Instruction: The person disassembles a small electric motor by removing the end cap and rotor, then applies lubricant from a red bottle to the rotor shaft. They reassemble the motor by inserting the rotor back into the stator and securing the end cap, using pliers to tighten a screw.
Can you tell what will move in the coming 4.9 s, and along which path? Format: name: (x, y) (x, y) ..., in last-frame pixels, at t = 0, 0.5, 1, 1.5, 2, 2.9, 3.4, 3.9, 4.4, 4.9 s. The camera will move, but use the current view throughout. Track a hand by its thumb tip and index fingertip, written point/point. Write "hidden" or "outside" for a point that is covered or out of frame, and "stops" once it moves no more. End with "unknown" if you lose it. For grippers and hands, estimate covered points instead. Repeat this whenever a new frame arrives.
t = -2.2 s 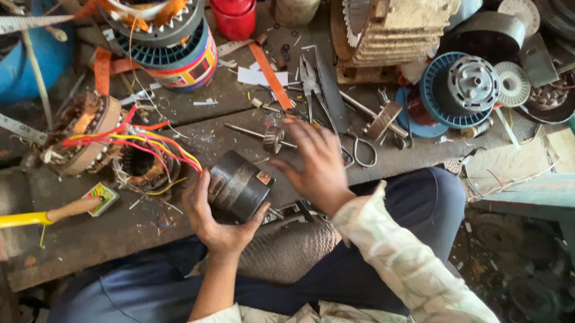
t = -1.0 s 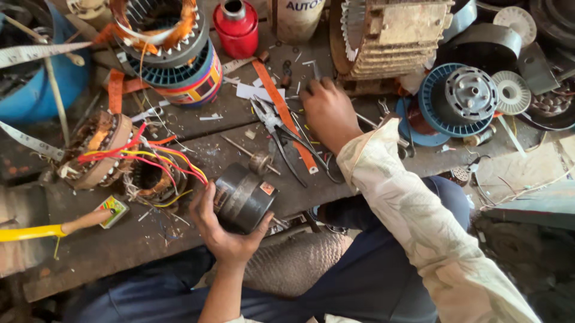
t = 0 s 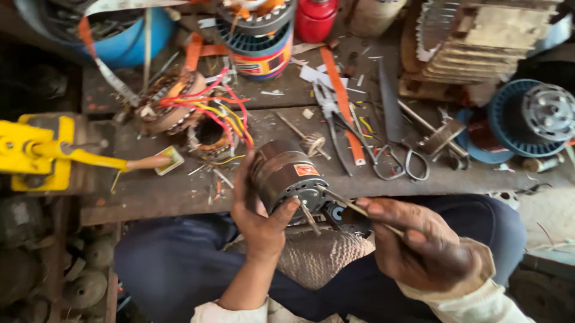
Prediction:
small black electric motor with wires: (287, 179) (283, 190) (266, 187) (271, 187) (275, 187) (299, 196) (304, 197) stops
long thin metal bolt: (358, 209) (315, 221) (308, 207) (312, 198) (304, 202) hidden hidden hidden hidden hidden
left hand: (296, 203)/(251, 152) (289, 205)/(251, 161) (292, 199)/(230, 167) (297, 198)/(246, 167) (300, 204)/(255, 174) (325, 230)/(283, 207) (319, 223)/(288, 163) (314, 225)/(291, 161) (319, 219)/(293, 159) (321, 219)/(294, 157)
right hand: (385, 238)/(364, 213) (329, 236)/(348, 239) (311, 218)/(332, 217) (314, 211)/(328, 207) (307, 215)/(320, 210) (337, 192)/(329, 199) (347, 189)/(336, 185) (345, 183)/(339, 196) (350, 187)/(340, 195) (349, 186)/(339, 194)

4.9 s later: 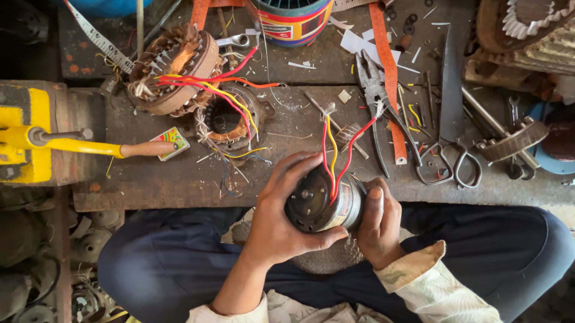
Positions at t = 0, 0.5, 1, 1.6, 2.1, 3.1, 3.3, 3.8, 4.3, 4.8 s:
small black electric motor with wires: (324, 200) (325, 199) (316, 202) (333, 249) (348, 268) (300, 200) (301, 199) (307, 199) (293, 210) (293, 221)
metal combination pliers: (376, 99) (376, 99) (376, 99) (376, 99) (376, 99) (376, 99) (376, 99) (370, 109) (399, 239) (339, 254)
left hand: (343, 235)/(319, 156) (342, 227)/(309, 156) (323, 230)/(299, 160) (308, 260)/(313, 167) (350, 239)/(352, 210) (317, 248)/(295, 155) (318, 236)/(299, 160) (322, 230)/(304, 161) (269, 224)/(272, 158) (268, 231)/(272, 174)
right hand: (378, 190)/(361, 192) (374, 187)/(360, 193) (359, 196)/(361, 185) (368, 285)/(358, 208) (361, 308)/(380, 250) (319, 237)/(317, 161) (376, 162)/(377, 131) (368, 132)/(385, 89) (385, 236)/(422, 230) (339, 247)/(353, 252)

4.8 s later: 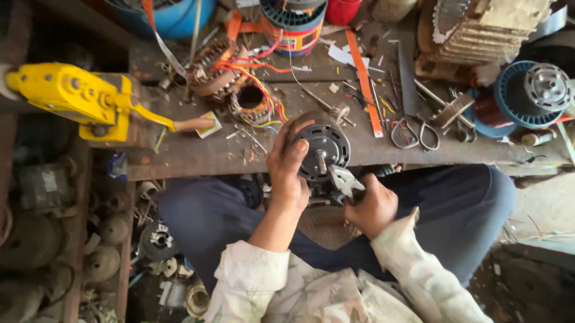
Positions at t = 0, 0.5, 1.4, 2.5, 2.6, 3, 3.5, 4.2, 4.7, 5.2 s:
small black electric motor with wires: (316, 146) (311, 148) (318, 133) stops
metal combination pliers: (350, 187) (370, 181) (387, 100) stops
left hand: (302, 145)/(298, 120) (312, 150)/(287, 114) (338, 147)/(299, 107) (331, 157)/(303, 105) (329, 157)/(302, 106) (329, 158)/(303, 106) (329, 161)/(304, 104) (330, 162)/(304, 101) (333, 162)/(302, 102) (327, 166)/(300, 102)
right hand: (349, 194)/(361, 191) (360, 189)/(374, 176) (339, 165)/(344, 167) (337, 156)/(334, 171) (339, 157)/(335, 172) (336, 153)/(332, 168) (344, 169)/(341, 164) (340, 165)/(341, 155) (339, 159)/(345, 153) (338, 155)/(337, 161)

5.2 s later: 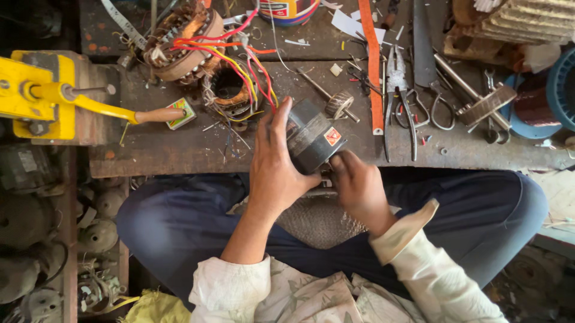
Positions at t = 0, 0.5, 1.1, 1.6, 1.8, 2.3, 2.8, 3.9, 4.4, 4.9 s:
small black electric motor with wires: (311, 137) (312, 138) (312, 133) (325, 129) (326, 127) (319, 131) (322, 164) (300, 160) (295, 161) (264, 162)
metal combination pliers: (397, 93) (397, 93) (397, 93) (401, 91) (404, 95) (475, 144) (423, 225) (399, 243) (340, 213) (395, 146)
left hand: (318, 173)/(286, 99) (322, 172)/(286, 100) (330, 165)/(268, 105) (342, 149)/(305, 86) (351, 147)/(303, 89) (340, 150)/(296, 92) (350, 192)/(301, 119) (246, 163)/(288, 137) (269, 178)/(284, 136) (209, 175)/(252, 137)
right hand: (333, 158)/(332, 162) (333, 165)/(335, 164) (354, 150)/(357, 147) (388, 122)/(400, 109) (393, 129)/(405, 119) (421, 172)/(439, 143) (407, 204)/(419, 204) (378, 227)/(397, 223) (350, 229)/(366, 227) (390, 176)/(411, 155)

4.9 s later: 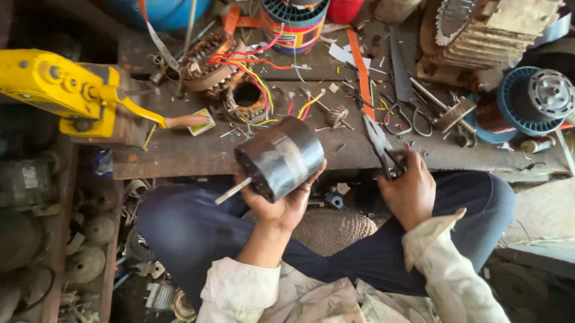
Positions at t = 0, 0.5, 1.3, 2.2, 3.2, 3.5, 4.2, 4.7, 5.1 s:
small black electric motor with wires: (280, 159) (303, 146) (314, 143) stops
metal combination pliers: (384, 149) (369, 127) (369, 122) stops
left hand: (235, 170)/(269, 140) (324, 163)/(281, 122) (321, 168)/(292, 115) (322, 166)/(292, 115) (322, 166)/(293, 112) (321, 172)/(293, 113) stops
right hand: (382, 175)/(398, 155) (364, 160)/(364, 141) (341, 162)/(340, 163) (333, 174)/(332, 168) (339, 177)/(338, 160) (336, 162)/(332, 166) (333, 158)/(328, 169) (335, 161)/(328, 168) (335, 165)/(337, 159)

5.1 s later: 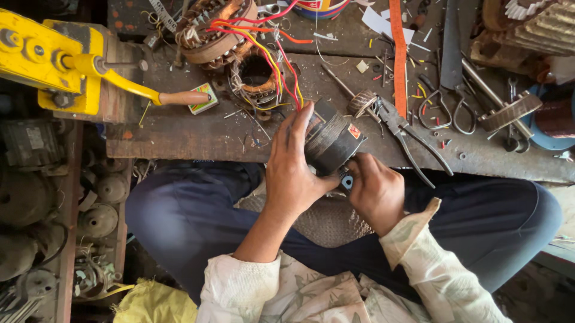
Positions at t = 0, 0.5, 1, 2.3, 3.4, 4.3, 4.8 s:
left hand: (335, 173)/(306, 104) (336, 170)/(304, 107) (332, 175)/(297, 114) (330, 169)/(293, 106) (335, 174)/(305, 103) (333, 175)/(309, 101) (341, 178)/(308, 98)
right hand: (353, 164)/(356, 157) (402, 139)/(392, 128) (371, 91)/(396, 29) (354, 156)/(355, 158) (341, 169)/(344, 160) (355, 174)/(353, 168) (348, 170)/(362, 151)

